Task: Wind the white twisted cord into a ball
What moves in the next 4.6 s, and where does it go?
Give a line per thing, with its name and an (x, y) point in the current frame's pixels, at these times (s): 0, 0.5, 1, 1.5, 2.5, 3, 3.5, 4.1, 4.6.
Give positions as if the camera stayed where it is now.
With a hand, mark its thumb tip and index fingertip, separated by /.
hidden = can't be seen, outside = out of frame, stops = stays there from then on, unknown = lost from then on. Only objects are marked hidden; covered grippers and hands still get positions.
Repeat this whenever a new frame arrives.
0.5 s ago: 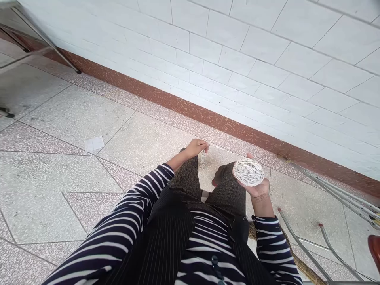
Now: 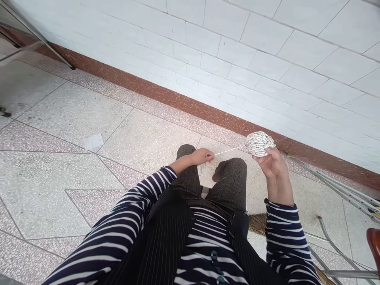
ball of white twisted cord: (259, 144) (255, 139) (355, 155) (366, 164) (369, 146) (371, 137) (262, 131) (271, 136) (272, 136)
left hand: (213, 158)/(211, 164) (230, 148)/(226, 154) (217, 136)/(222, 134) (206, 136)/(211, 138) unknown
right hand: (260, 146)/(260, 139) (258, 145)/(261, 129) (366, 172)/outside outside unknown

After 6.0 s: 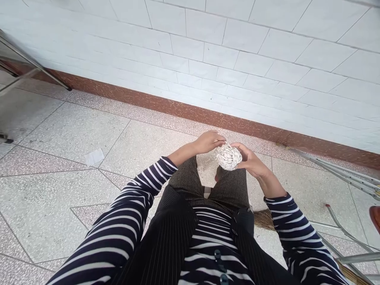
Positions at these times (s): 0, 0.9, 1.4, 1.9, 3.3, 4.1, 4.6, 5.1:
ball of white twisted cord: (229, 157) (258, 134) (248, 127) (323, 106) (230, 158) (231, 155) (247, 154) (264, 139)
right hand: (233, 168)/(230, 148) (260, 140)/(259, 125) (250, 134)/(251, 115) (324, 118)/(336, 93) (234, 165)/(230, 146) (232, 159)/(230, 148) (252, 162)/(246, 136) (266, 150)/(265, 125)

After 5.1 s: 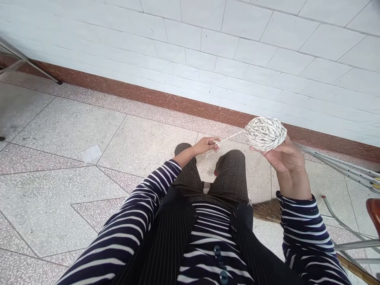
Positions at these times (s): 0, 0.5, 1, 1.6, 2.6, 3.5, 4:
ball of white twisted cord: (265, 134) (298, 129) (257, 119) (234, 158) (283, 131) (296, 133) hidden
left hand: (219, 148)/(221, 145) (209, 143)/(211, 145) (231, 148)/(230, 152) (224, 143)/(221, 147) (213, 148)/(212, 149) (212, 137)/(212, 136) (218, 115)/(221, 123)
right hand: (267, 146)/(267, 119) (295, 140)/(299, 116) (251, 131)/(266, 110) (241, 166)/(235, 147) (286, 141)/(288, 129) (299, 144)/(306, 129) unknown

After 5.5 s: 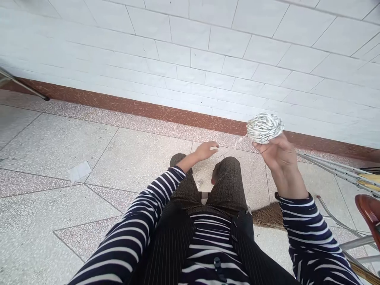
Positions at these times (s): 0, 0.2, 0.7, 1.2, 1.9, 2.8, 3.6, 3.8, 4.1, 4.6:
ball of white twisted cord: (265, 127) (259, 131) (264, 145) (272, 151) (267, 156) (281, 149) (311, 140) (260, 135) (257, 130) (260, 132)
left hand: (217, 151)/(219, 149) (230, 151)/(232, 146) (231, 156)/(232, 148) (229, 154)/(228, 159) (207, 148)/(205, 152) (231, 160)/(230, 157) (186, 129)/(188, 134) (211, 143)/(212, 135) (226, 152)/(224, 158) (210, 153)/(211, 152)
right hand: (267, 140)/(274, 122) (261, 143)/(266, 124) (267, 157)/(270, 136) (277, 162)/(278, 141) (272, 164)/(272, 145) (285, 159)/(289, 143) (313, 149)/(317, 135) (266, 143)/(267, 128) (259, 138)/(260, 129) (261, 141)/(263, 126)

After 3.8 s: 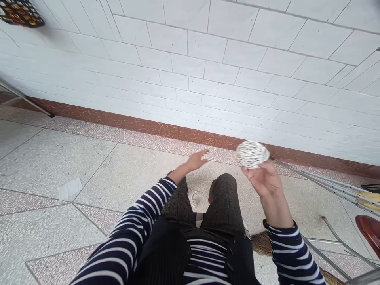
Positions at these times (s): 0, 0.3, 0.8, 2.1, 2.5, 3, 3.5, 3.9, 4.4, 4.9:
ball of white twisted cord: (252, 154) (249, 150) (251, 151) (248, 147) (219, 178) (237, 183) (255, 149) (226, 176) (238, 186) (249, 168)
left hand: (208, 160)/(209, 151) (222, 169)/(221, 176) (207, 171)/(208, 169) (216, 181)/(211, 191) (215, 169)/(209, 175) (216, 175)/(214, 180) (216, 178)/(213, 185) (217, 173)/(214, 180) (219, 172)/(218, 177) (217, 177)/(219, 176)
right hand: (257, 162)/(259, 148) (251, 157)/(252, 149) (252, 160)/(254, 146) (244, 152)/(255, 142) (223, 184)/(218, 168) (242, 194)/(234, 166) (251, 157)/(262, 142) (226, 183)/(223, 165) (245, 196)/(232, 166) (256, 178)/(248, 156)

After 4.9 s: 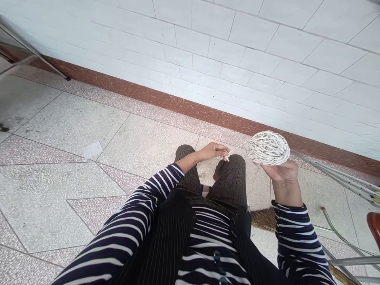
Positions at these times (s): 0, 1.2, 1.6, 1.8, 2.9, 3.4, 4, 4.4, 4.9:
ball of white twisted cord: (268, 149) (267, 144) (284, 138) (290, 135) (309, 119) (272, 127) (255, 135) (229, 159) (245, 143)
left hand: (228, 155)/(229, 155) (238, 156)/(241, 153) (238, 153)/(237, 158) (232, 153)/(231, 159) (223, 155)/(221, 162) (222, 150)/(226, 143) (224, 168)/(216, 174) (228, 138)/(225, 144) (228, 160)/(224, 166)
right hand: (275, 159)/(268, 137) (268, 155)/(266, 130) (288, 148)/(286, 124) (297, 146)/(298, 119) (308, 133)/(322, 107) (269, 139)/(280, 111) (251, 142)/(259, 127) (231, 168)/(232, 150) (240, 149)/(250, 137)

